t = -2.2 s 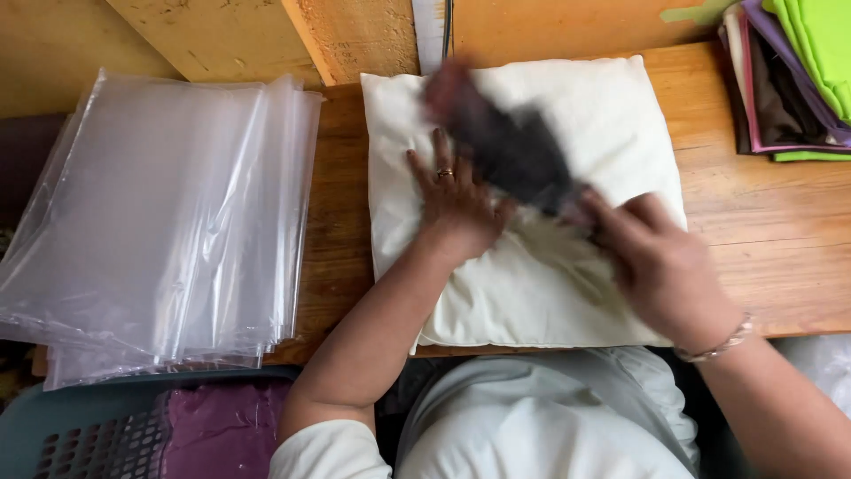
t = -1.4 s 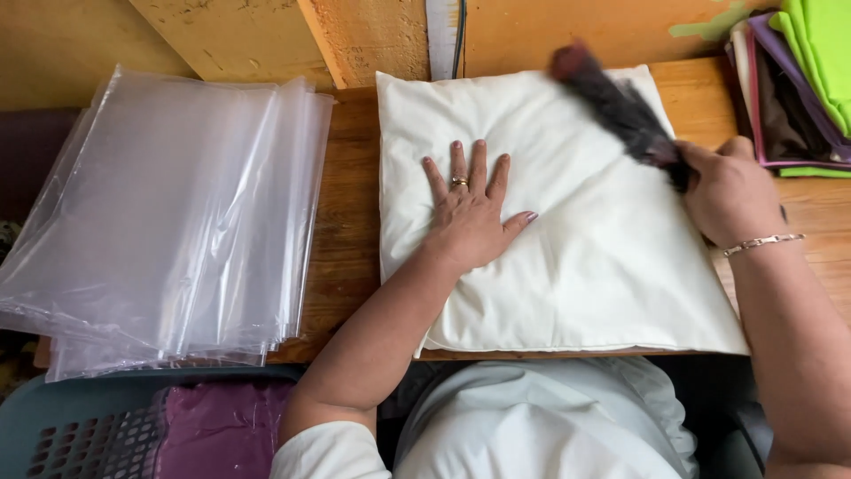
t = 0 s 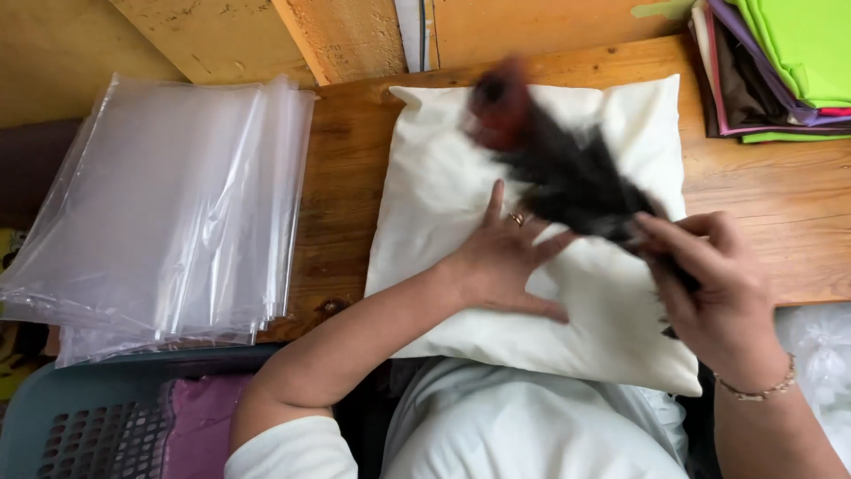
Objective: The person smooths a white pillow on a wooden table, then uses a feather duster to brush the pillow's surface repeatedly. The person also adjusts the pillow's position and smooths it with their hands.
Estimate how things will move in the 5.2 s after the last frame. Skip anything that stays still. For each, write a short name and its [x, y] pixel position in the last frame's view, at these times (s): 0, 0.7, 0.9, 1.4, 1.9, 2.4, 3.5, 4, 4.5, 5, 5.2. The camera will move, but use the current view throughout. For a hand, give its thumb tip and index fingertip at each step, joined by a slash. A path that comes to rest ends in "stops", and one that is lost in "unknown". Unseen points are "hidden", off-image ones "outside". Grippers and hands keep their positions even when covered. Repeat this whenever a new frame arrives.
white square pillow: [535, 229] [534, 215] [537, 217] [472, 209] [490, 234] [509, 239] [516, 239] [493, 230] [478, 223] stops
black and red feather duster: [592, 200] [591, 164] [678, 135] [537, 219] [514, 237] [576, 166] [606, 101] [601, 162] [571, 215] [634, 118] [505, 216]
left hand: [565, 321]/[580, 229] [544, 227]/[505, 158] [544, 237]/[512, 160] [429, 185]/[437, 160] [576, 267]/[566, 198] [550, 240]/[516, 145] [564, 259]/[517, 197] [460, 216]/[484, 200] [518, 221]/[492, 160] [522, 223]/[473, 157] [512, 221]/[474, 160]
right hand: [658, 254]/[646, 218] [635, 189]/[612, 159] [697, 159]/[698, 150] [569, 269]/[585, 276] [578, 259]/[541, 222] [620, 201]/[604, 164] [622, 140]/[638, 120] [620, 197]/[652, 205] [612, 260]/[605, 202] [664, 138]/[650, 106] [545, 230]/[512, 193]

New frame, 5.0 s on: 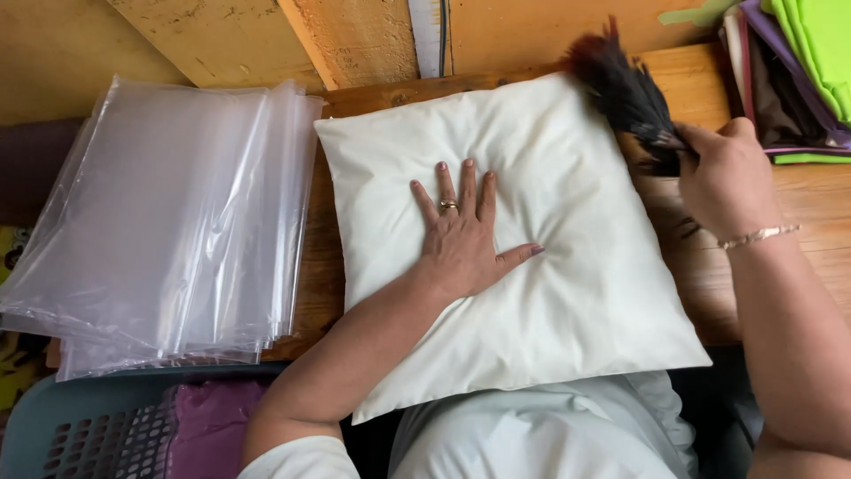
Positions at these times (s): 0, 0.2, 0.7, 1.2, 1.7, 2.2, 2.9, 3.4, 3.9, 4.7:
white square pillow: [495, 242] [492, 239] [493, 238] [495, 238] [498, 223] [538, 225] [542, 218] [538, 219] [540, 221] [509, 212]
black and red feather duster: [658, 133] [521, 236] [545, 211] [620, 195] [631, 154] [575, 165] [537, 234] [622, 153] [672, 179] [545, 194]
left hand: [539, 244]/[487, 172] [527, 241]/[489, 176] [540, 245]/[517, 170] [529, 232]/[485, 169] [514, 209]/[470, 186] [524, 215]/[493, 196] [529, 225]/[503, 172] [532, 223]/[497, 169] [497, 199]/[458, 148] [513, 211]/[468, 170]
right hand: [691, 155]/[676, 121] [563, 252]/[528, 212] [587, 238]/[563, 195] [636, 243]/[642, 208] [684, 176]/[678, 170] [593, 199]/[608, 143] [587, 263]/[553, 222] [670, 199]/[644, 151] [659, 225]/[693, 180] [585, 243]/[564, 189]

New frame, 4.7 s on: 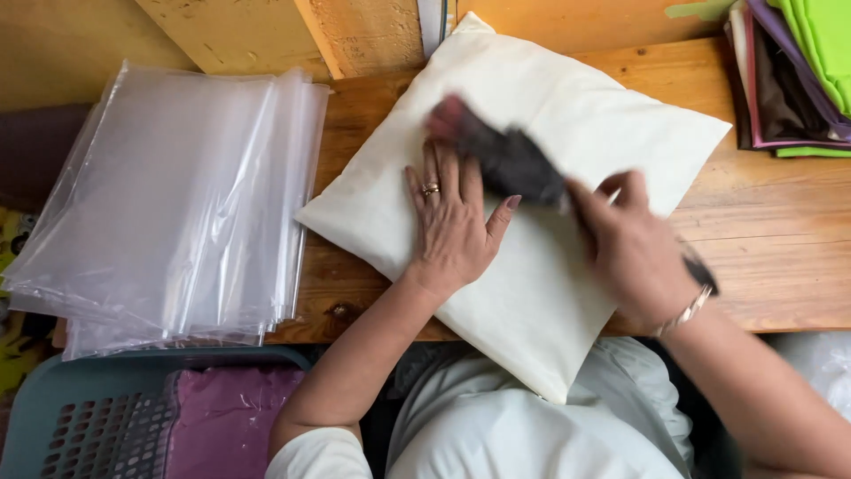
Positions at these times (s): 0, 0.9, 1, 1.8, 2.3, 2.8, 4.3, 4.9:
white square pillow: [512, 200] [514, 193] [513, 194] [514, 193] [510, 193] [502, 189] [519, 173] [518, 172]
black and red feather duster: [548, 184] [660, 168] [723, 149] [546, 214] [586, 121] [659, 100] [683, 160] [659, 138]
left hand: [516, 199]/[472, 159] [514, 221]/[461, 153] [518, 221]/[464, 154] [531, 229]/[502, 164] [530, 229]/[491, 172] [525, 225]/[488, 170] [557, 240]/[527, 166] [558, 240]/[514, 162]
right hand: [586, 233]/[566, 179] [693, 202]/[678, 166] [745, 178]/[734, 150] [589, 241]/[560, 198] [621, 149]/[593, 114] [683, 118]/[668, 103] [671, 190]/[698, 156] [683, 172]/[674, 149]

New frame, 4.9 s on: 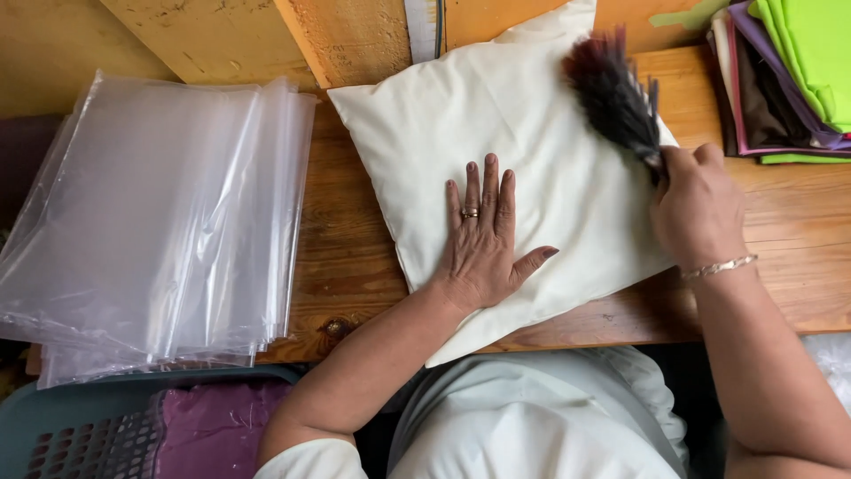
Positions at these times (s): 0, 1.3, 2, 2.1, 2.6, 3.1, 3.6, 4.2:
white square pillow: [512, 182] [510, 182] [515, 220] [515, 220] [505, 211] [510, 206] stops
black and red feather duster: [649, 146] [649, 149] [598, 94] [595, 120] [635, 194] [557, 206] [533, 233] [541, 222]
left hand: [553, 250]/[508, 172] [498, 210]/[473, 174] [545, 239]/[545, 215] [519, 225]/[518, 197] [562, 248]/[519, 190] [540, 249]/[487, 175] [547, 244]/[497, 179] [555, 249]/[502, 182]
right hand: [673, 179]/[664, 157] [623, 182]/[649, 158] [604, 120]/[616, 90] [601, 156]/[615, 114] [642, 221]/[659, 226] [580, 230]/[583, 188] [551, 267]/[528, 219] [564, 256]/[553, 210]

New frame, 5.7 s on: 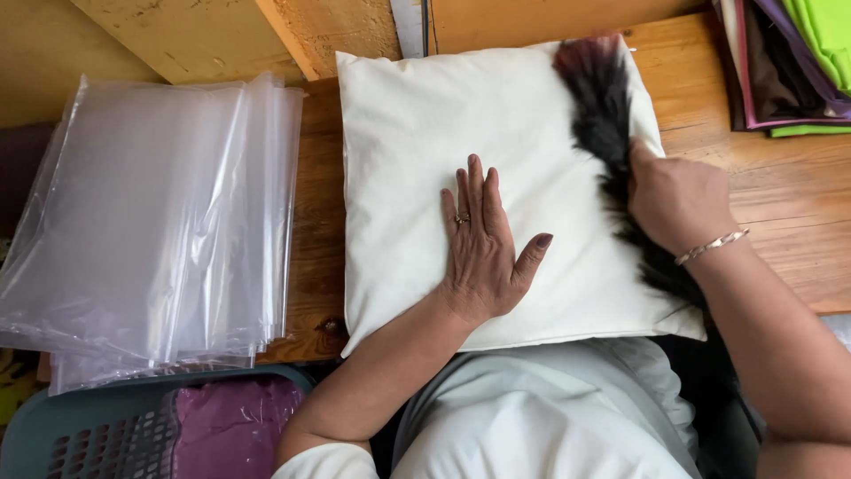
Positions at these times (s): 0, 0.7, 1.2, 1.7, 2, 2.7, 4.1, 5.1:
black and red feather duster: [622, 170] [559, 171] [523, 170] [576, 148] [573, 177] [646, 158] [572, 200] [624, 98]
left hand: [549, 242]/[491, 171] [519, 235]/[467, 165] [506, 240]/[465, 164] [517, 241]/[479, 168] [533, 229]/[500, 173] [576, 257]/[533, 198] [573, 291]/[536, 229] [575, 286]/[546, 206]
right hand: [635, 177]/[643, 158] [586, 177]/[580, 164] [552, 177]/[539, 158] [600, 159]/[603, 150] [588, 199]/[582, 161] [665, 194]/[661, 158] [604, 209]/[577, 193] [638, 99]/[632, 87]

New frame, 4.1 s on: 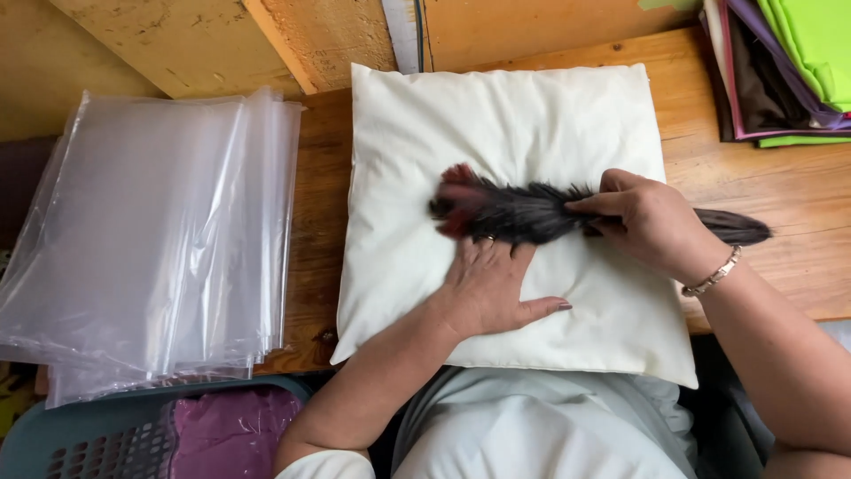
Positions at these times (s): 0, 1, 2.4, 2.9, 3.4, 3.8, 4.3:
white square pillow: [508, 220] [510, 223] [513, 221] [518, 179] [509, 172] stops
black and red feather duster: [565, 213] [615, 114] [641, 139] [671, 148] [575, 189] [553, 205] [663, 150]
left hand: [566, 303]/[530, 242] [567, 298]/[539, 220] [571, 279]/[537, 208] [530, 227]/[504, 180] [487, 163]/[461, 123] [496, 176]/[460, 111] [501, 179]/[472, 131]
right hand: [597, 222]/[570, 206] [629, 115]/[623, 103] [651, 150]/[645, 128] [690, 163]/[686, 151] [604, 215]/[596, 191] [590, 238]/[565, 190] [678, 175]/[681, 168]

